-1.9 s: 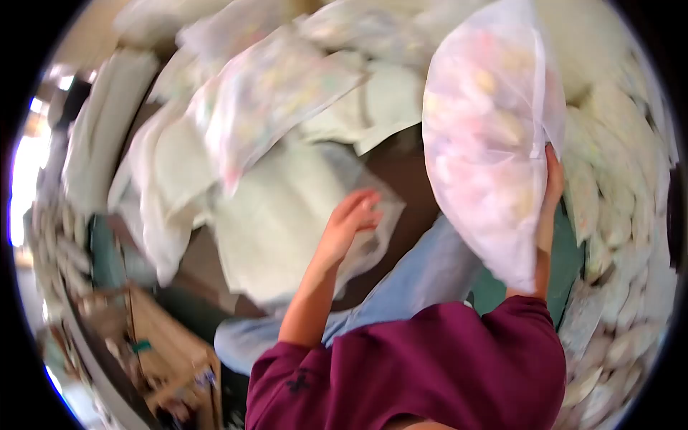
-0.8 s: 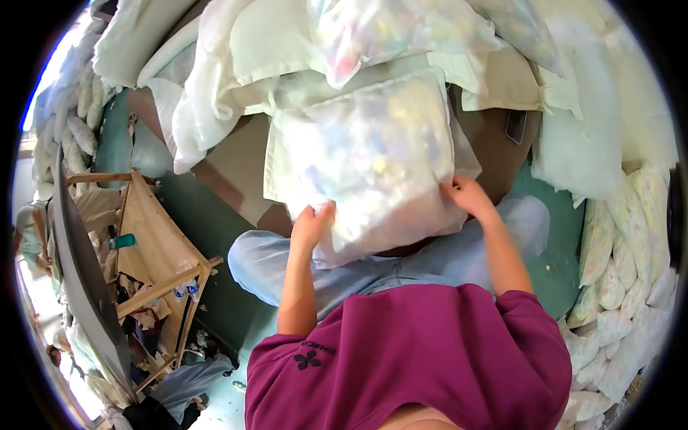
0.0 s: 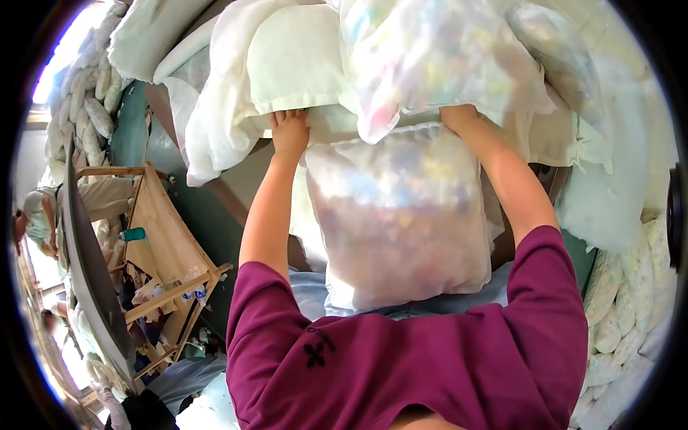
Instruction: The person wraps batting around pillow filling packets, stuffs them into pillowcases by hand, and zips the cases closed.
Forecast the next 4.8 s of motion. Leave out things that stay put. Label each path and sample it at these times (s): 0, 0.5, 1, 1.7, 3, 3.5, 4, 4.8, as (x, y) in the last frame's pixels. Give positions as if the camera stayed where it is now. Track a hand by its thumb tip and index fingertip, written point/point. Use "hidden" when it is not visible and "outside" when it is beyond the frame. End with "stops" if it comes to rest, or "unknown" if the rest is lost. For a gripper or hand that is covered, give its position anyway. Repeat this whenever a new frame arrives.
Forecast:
mesh packet of colorful foam filling: (398, 215) (398, 215) (403, 236) (397, 223) (392, 240) (425, 239) (431, 238) (436, 248)
thin white batting sheet: (339, 129) (417, 166) (412, 228) (404, 230) (370, 224) (435, 214) (434, 226) (432, 236)
left hand: (305, 127)/(301, 110) (298, 186)/(292, 178) (344, 257)/(342, 252) (320, 223)/(305, 206) (349, 211)/(331, 177) (434, 234)/(402, 200) (417, 250)/(385, 230) (439, 250)/(406, 231)
right hand: (440, 100)/(438, 89) (520, 164)/(519, 157) (477, 218)/(476, 201) (475, 185)/(476, 166) (400, 245)/(411, 203) (443, 259)/(436, 233) (461, 170)/(457, 141) (442, 240)/(459, 197)

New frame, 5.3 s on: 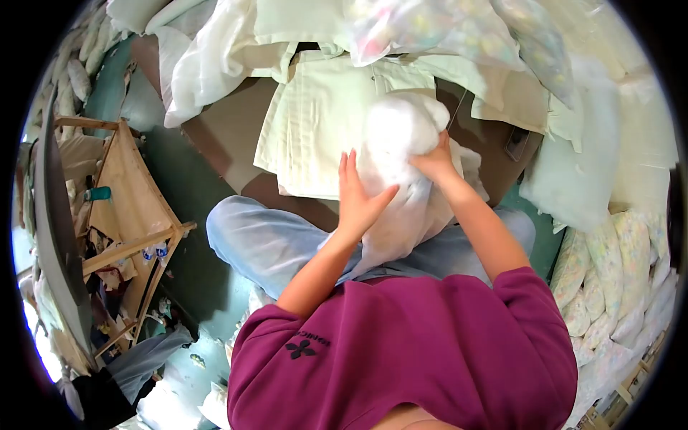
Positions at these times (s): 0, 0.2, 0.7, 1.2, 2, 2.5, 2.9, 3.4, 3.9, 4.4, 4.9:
mesh packet of colorful foam filling: (406, 188) (406, 191) (409, 206) (413, 206) (465, 214) (468, 127) (404, 114) (405, 111) (405, 117) (412, 112) (415, 114)
thin white batting sheet: (403, 150) (398, 159) (394, 179) (389, 177) (477, 188) (458, 122) (384, 111) (402, 94) (403, 98) (413, 97) (419, 99)
cream zippered pillowcase: (333, 124) (333, 124) (333, 124) (333, 124) (361, 126) (346, 125) (318, 100) (314, 82) (313, 92) (312, 95) (326, 109)
left hand: (394, 188)/(349, 152) (422, 238)/(388, 201) (352, 181)/(354, 178) (347, 134)/(339, 148) (387, 134)/(378, 119) (366, 128)/(357, 119) (334, 112)/(339, 109) (334, 106)/(337, 106) (336, 140)/(327, 119) (336, 126)/(334, 115) (383, 162)/(381, 140)
right hand: (404, 153)/(439, 123) (401, 159)/(431, 129) (393, 200)/(409, 157) (378, 192)/(394, 153) (495, 206)/(518, 187) (480, 153)/(484, 110) (378, 124)/(370, 104) (363, 126)/(360, 119) (350, 120)/(343, 104) (358, 143)/(354, 122) (355, 103)/(361, 94)

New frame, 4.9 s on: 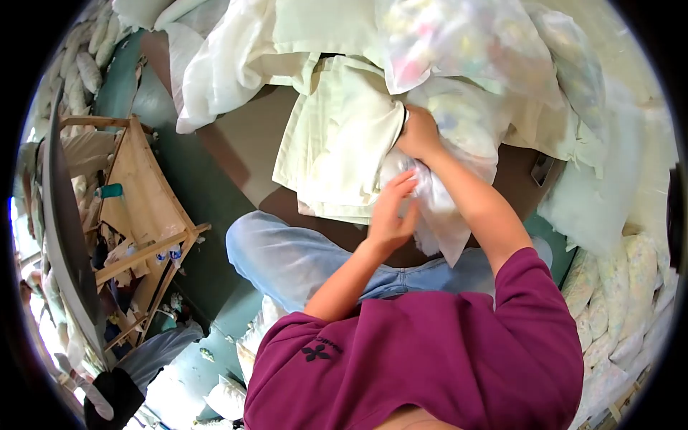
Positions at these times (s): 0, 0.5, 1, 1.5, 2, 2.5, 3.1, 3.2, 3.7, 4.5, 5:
mesh packet of colorful foam filling: (451, 150) (432, 274) (412, 203) (401, 205) (396, 197) (424, 207) (442, 211) (430, 203) (444, 223) (524, 204) (514, 207)
thin white batting sheet: (457, 134) (440, 254) (414, 294) (412, 291) (399, 288) (397, 300) (446, 282) (455, 263) (477, 224) (510, 237) (505, 242)
cream zippered pillowcase: (355, 134) (501, 132) (490, 222) (485, 240) (473, 248) (488, 247) (499, 260) (510, 211) (507, 203) (450, 229) (452, 219)
left hand: (414, 203)/(415, 181) (385, 227)/(382, 196) (372, 238)/(366, 205) (328, 232)/(326, 211) (341, 283)/(338, 250) (340, 284)/(355, 253) (401, 262)/(407, 256) (420, 240)/(421, 224) (463, 270)/(465, 250) (418, 244)/(425, 239) (460, 244)/(458, 233)
right hand: (386, 129)/(393, 118) (512, 207)/(494, 190) (467, 247)/(450, 246) (489, 188)/(494, 198) (421, 112)/(409, 117) (437, 95)/(417, 98) (452, 191)/(446, 164) (447, 224)/(446, 183) (458, 250)/(462, 217) (536, 211)/(535, 189) (529, 210)/(527, 189)

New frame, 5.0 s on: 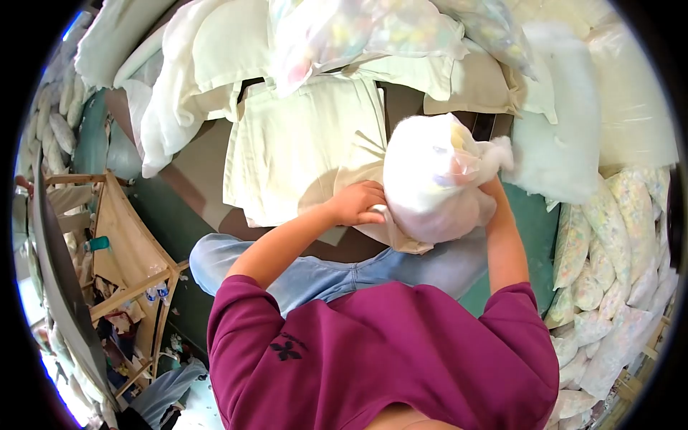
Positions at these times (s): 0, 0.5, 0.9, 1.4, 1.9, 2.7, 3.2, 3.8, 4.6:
mesh packet of colorful foam filling: (439, 167) (434, 173) (405, 212) (351, 193) (365, 176) (356, 195) (351, 196) (342, 178) (310, 178)
thin white batting sheet: (441, 204) (442, 210) (432, 209) (366, 196) (350, 167) (357, 200) (343, 189) (339, 184) (308, 167)
cream zippered pillowcase: (371, 193) (370, 180) (369, 162) (360, 178) (352, 193) (324, 202) (330, 187) (320, 211) (304, 205)
left hand: (385, 216)/(385, 208) (377, 216)/(389, 211) (431, 205)/(449, 191) (389, 179)/(409, 172) (344, 204)/(352, 194) (350, 244)/(333, 230) (315, 239)/(311, 239) (329, 221)/(312, 208) (299, 211)/(284, 214)
right hand: (454, 164)/(449, 145) (460, 160)/(454, 148) (433, 211)/(434, 200) (373, 213)/(358, 175) (336, 203)/(334, 185) (378, 198)/(347, 169) (315, 226)/(313, 207) (365, 228)/(355, 208) (299, 232)/(300, 227)

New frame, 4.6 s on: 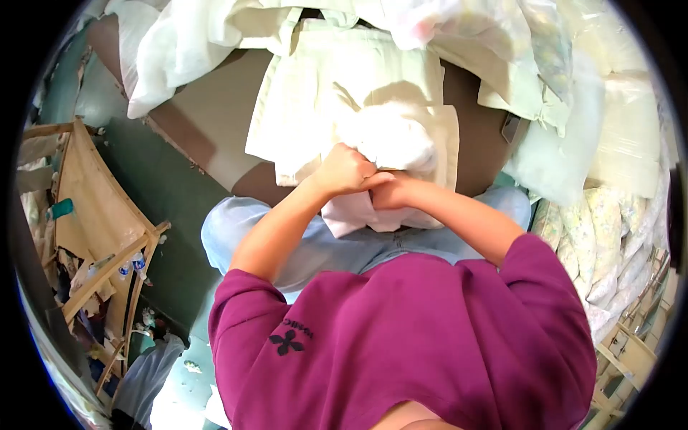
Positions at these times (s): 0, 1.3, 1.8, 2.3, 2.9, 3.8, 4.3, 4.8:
mesh packet of colorful foam filling: (392, 142) (407, 178) (395, 172) (419, 163) (405, 194) (412, 166) (409, 186) (432, 163)
thin white batting sheet: (392, 129) (407, 175) (410, 130) (434, 134) (429, 137) (422, 141) hidden hidden
cream zippered pillowcase: (392, 172) (383, 159) (383, 172) (405, 177) (424, 174) (416, 178) (418, 176) (445, 162)
left hand: (385, 178)/(361, 177) (406, 235)/(382, 220) (383, 189)/(356, 196) (392, 191)/(382, 177) (363, 189)/(356, 191) (399, 174)/(396, 191) (392, 186)/(392, 204) (394, 171)/(394, 192)
right hand: (374, 200)/(367, 193) (401, 209)/(401, 189) (374, 141)/(378, 138) (459, 194)/(460, 155) (411, 206)/(414, 187) (381, 151)/(379, 145) (412, 186)/(412, 173) (497, 179)/(499, 166)

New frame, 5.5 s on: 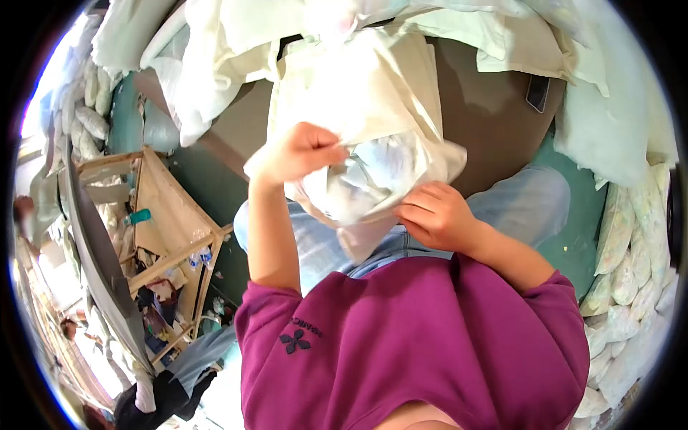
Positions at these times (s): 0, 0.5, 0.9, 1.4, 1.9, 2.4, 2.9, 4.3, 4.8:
mesh packet of colorful foam filling: (371, 172) (395, 171) (384, 174) (391, 195) (379, 185) (379, 206) (412, 158) (422, 162) (422, 162)
cream zippered pillowcase: (365, 156) (375, 182) (371, 183) (381, 187) (374, 190) (375, 185) (405, 177) stops
left hand: (345, 153)/(321, 164) (355, 153)/(348, 147) (338, 159)/(325, 161) (356, 190)/(345, 201) (354, 194)/(341, 190) (388, 249)/(378, 234) (408, 195)/(398, 179) unknown
right hand: (410, 219)/(402, 211) (347, 195)/(350, 188) (327, 204)/(334, 196) (357, 243)/(348, 212) (414, 216)/(410, 193) (414, 246)/(415, 233) (417, 189)/(429, 178) unknown

